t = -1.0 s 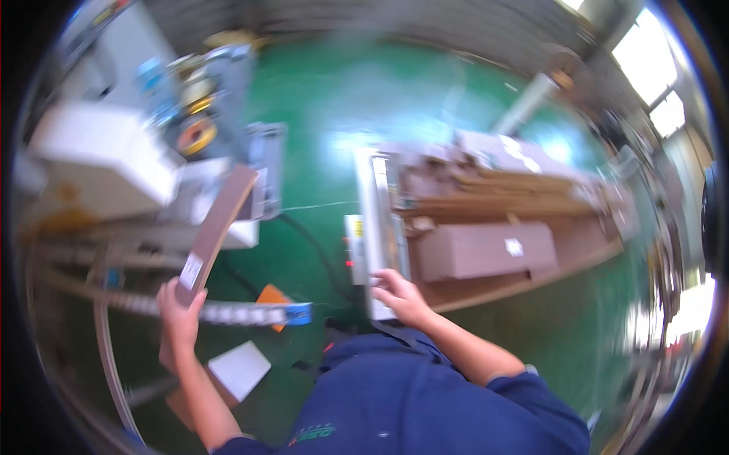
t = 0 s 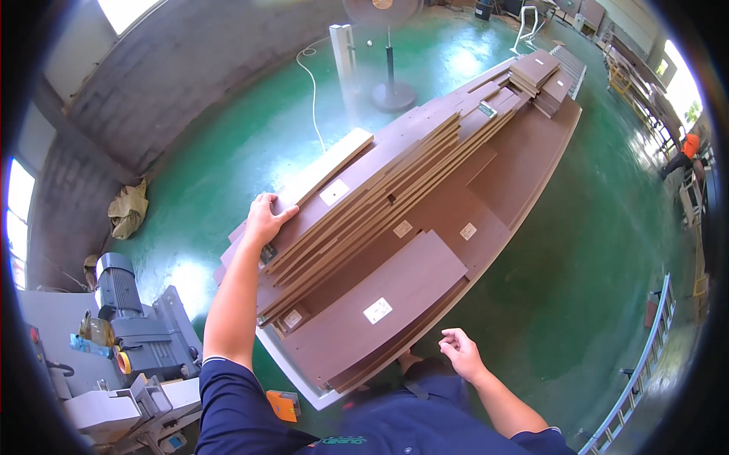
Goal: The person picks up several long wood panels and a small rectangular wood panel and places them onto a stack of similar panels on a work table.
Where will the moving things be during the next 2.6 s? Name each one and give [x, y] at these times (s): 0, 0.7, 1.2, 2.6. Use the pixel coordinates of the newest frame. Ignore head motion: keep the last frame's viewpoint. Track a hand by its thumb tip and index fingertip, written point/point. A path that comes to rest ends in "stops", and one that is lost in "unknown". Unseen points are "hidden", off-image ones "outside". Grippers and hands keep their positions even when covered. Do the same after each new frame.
narrow brown wood panel with white label: [319, 173] [327, 170] [335, 165] [322, 180]
left hand: [294, 209]/[274, 199] [296, 208]/[283, 192] [313, 234]/[296, 188] [297, 207]/[268, 190]
right hand: [443, 344]/[443, 334] [450, 321]/[450, 311] [443, 323]/[444, 313] [426, 124]/[429, 119]

